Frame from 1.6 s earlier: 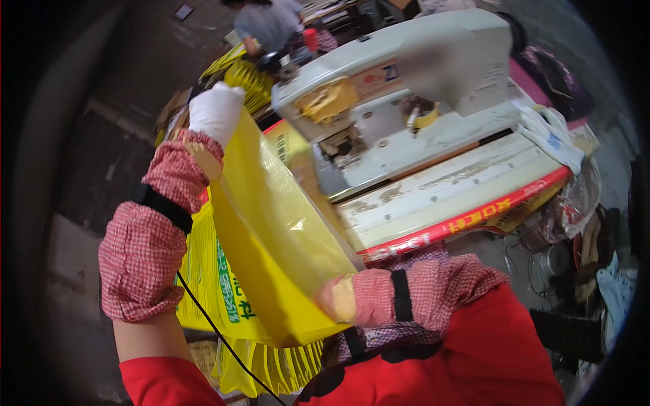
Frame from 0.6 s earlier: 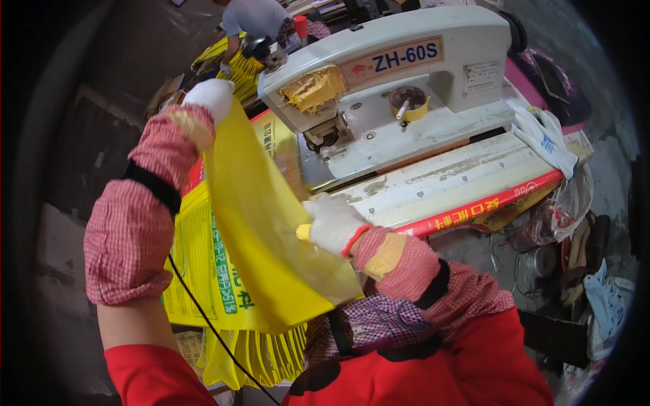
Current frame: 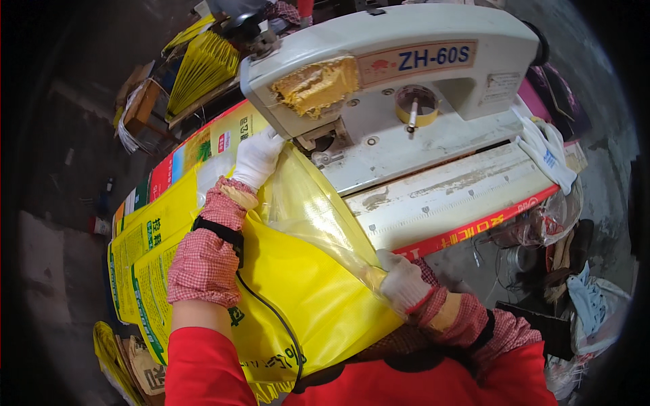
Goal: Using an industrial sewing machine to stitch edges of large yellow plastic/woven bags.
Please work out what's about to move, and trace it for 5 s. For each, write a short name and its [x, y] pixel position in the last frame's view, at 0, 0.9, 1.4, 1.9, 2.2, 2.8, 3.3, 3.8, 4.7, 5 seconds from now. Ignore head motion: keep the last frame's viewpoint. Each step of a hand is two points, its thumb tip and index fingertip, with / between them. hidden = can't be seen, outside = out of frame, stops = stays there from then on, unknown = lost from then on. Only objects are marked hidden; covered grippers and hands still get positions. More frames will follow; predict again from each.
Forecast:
yellow woven bag with plastic liner: [274, 289] [264, 278] [240, 223] [244, 175] [251, 165] [238, 207] [229, 205] [207, 195] [228, 219] [231, 196]
left hand: [276, 144]/[282, 138] [293, 148]/[296, 143] [246, 127]/[252, 121] [338, 234]/[354, 220] [310, 216]/[303, 220] [301, 338]/[290, 330] [322, 319]/[310, 317] [223, 309]/[219, 302] [322, 361]/[313, 362] [335, 331]/[338, 321]
right hand: [365, 275]/[372, 264] [378, 285]/[372, 262] [319, 182]/[314, 178] [315, 191]/[311, 182] [311, 189]/[308, 182] [296, 276]/[299, 268] [300, 209]/[316, 197] [287, 203]/[290, 206] [299, 183]/[295, 198] [301, 191]/[290, 202]

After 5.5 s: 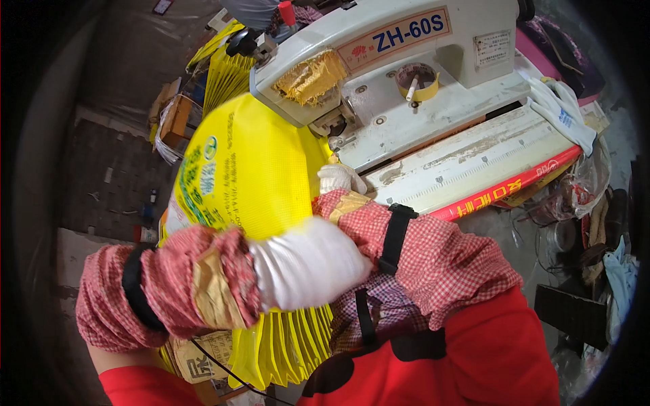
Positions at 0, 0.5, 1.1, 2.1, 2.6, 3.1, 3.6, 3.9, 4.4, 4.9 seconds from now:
yellow woven bag with plastic liner: [249, 173] [231, 186] [210, 133] [210, 217] [214, 269] [201, 268] [206, 285] [187, 296] [233, 359] [247, 346]
left hand: [349, 281]/[354, 270] [321, 309]/[315, 303] [294, 151]/[294, 150] [227, 263]/[225, 255] [266, 340]/[264, 325] [291, 351]/[279, 346] [260, 340]/[267, 322] [194, 340]/[201, 333] [300, 386]/[311, 386] [303, 372]/[314, 374]
right hand: [340, 190]/[329, 189] [338, 196]/[343, 189] [315, 181]/[316, 160] [305, 219]/[296, 213] [304, 251]/[307, 245] [279, 236]/[283, 233] [289, 190]/[276, 175] [269, 223]/[258, 213] [258, 309]/[260, 304] [288, 297]/[289, 294]

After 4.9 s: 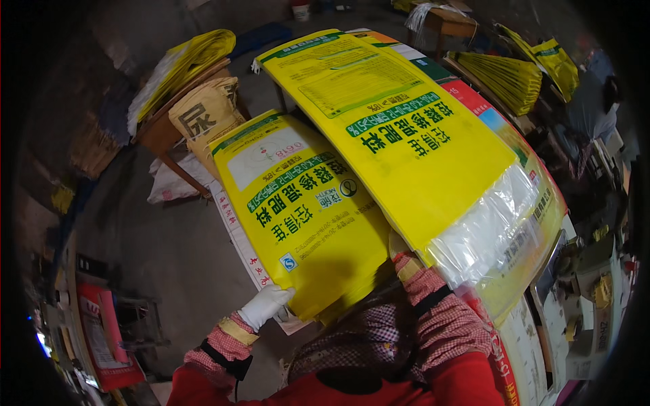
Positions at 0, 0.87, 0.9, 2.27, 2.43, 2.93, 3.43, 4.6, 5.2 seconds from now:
yellow woven bag with plastic liner: [391, 127] [413, 128] [414, 127] [395, 113] [401, 147] [374, 132] [382, 141] [404, 152] [427, 188]
left hand: [293, 290]/[293, 302] [452, 246]/[454, 237] [454, 243]/[456, 236] [450, 188]/[442, 183] [401, 303]/[399, 289] [534, 311]/[559, 274] [542, 367]/[554, 347] [514, 160]/[516, 160] [592, 151]/[590, 145]
right hand: [370, 232]/[370, 228] [425, 306]/[414, 298] [436, 300]/[424, 294] [448, 188]/[445, 181] [488, 168]/[486, 160] [482, 176]/[483, 167] [500, 173]/[487, 167] [465, 204]/[450, 180] [449, 336]/[447, 319]

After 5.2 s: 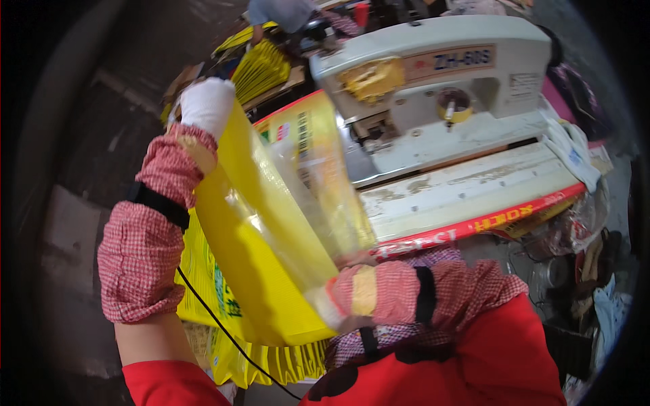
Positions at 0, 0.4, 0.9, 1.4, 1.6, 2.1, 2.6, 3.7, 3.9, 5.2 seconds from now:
yellow woven bag with plastic liner: [254, 249] [272, 251] [268, 254] [305, 266] [306, 256] [304, 254] [294, 187] [294, 190] [295, 164] [285, 175]
left hand: [221, 96]/[221, 93] [253, 104]/[251, 102] [245, 94]/[238, 96] [324, 142]/[330, 136] [333, 133]/[339, 129] [342, 154]/[338, 151] [301, 81]/[305, 73] [356, 173]/[344, 176] [306, 267]/[275, 240] [359, 287]/[348, 281]
right hand: [364, 292]/[350, 286] [356, 214]/[366, 183] [328, 228]/[331, 218] [399, 256]/[398, 248] [412, 244]/[410, 225] [420, 268]/[413, 238] [357, 176]/[352, 164] [355, 178]/[351, 168] [354, 176]/[353, 171] [354, 178]/[360, 183]

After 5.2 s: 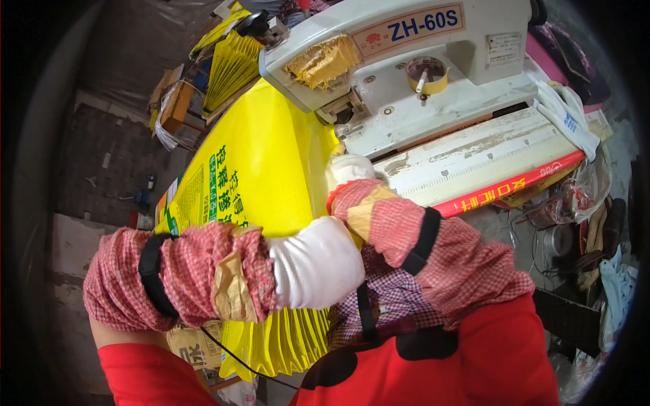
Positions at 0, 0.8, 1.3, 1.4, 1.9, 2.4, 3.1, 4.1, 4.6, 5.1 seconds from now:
yellow woven bag with plastic liner: [259, 173] [252, 163] [247, 148] [244, 164] [254, 149] [265, 136] [249, 145] [241, 171] stops
left hand: [338, 282]/[327, 277] [270, 270]/[262, 266] [256, 238]/[246, 230] [281, 273]/[274, 269] [332, 264]/[332, 254] [272, 205]/[257, 192] [317, 182]/[309, 171] [307, 163]/[301, 162] [307, 167]/[305, 163] [328, 162]/[320, 144]
right hand: [335, 164]/[343, 167] [314, 184]/[320, 176] [313, 180]/[317, 173] [309, 180]/[313, 173] [297, 160]/[301, 155] [308, 167]/[312, 163] [344, 196]/[360, 172] [343, 145]/[341, 134] [334, 163]/[324, 157] [350, 177]/[357, 179]

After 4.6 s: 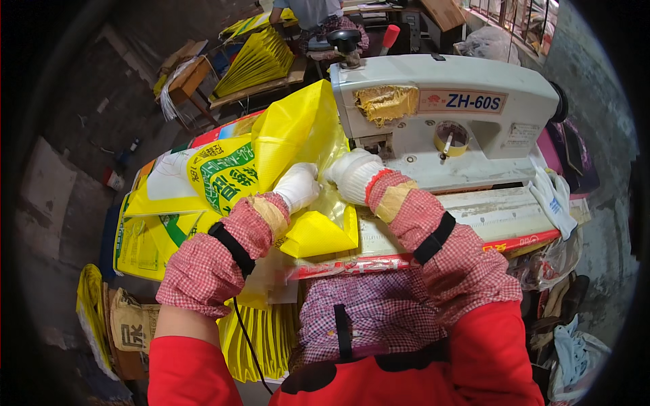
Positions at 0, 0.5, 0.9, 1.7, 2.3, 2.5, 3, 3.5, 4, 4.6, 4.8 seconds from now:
yellow woven bag with plastic liner: [254, 162] [256, 166] [260, 165] [270, 152] [246, 119] [242, 113] [206, 144] [251, 135] [226, 193] [209, 244] [204, 227]
left hand: [319, 184]/[316, 180] [344, 186]/[341, 167] [328, 198]/[338, 189] [331, 253]/[315, 241] [343, 165]/[341, 166] [307, 174]/[304, 183] [183, 196]/[164, 150] [180, 170]/[181, 153] [163, 233]/[161, 213] [149, 240]/[148, 225] [126, 228]/[118, 215]
right hand: [349, 189]/[339, 181] [359, 206]/[361, 209] [350, 201]/[344, 204] [342, 200]/[339, 202] [340, 201]/[337, 207] [332, 205]/[340, 177] [292, 190]/[291, 179] [355, 183]/[361, 160] [352, 216]/[342, 201] [327, 187]/[316, 180] [352, 177]/[343, 168]

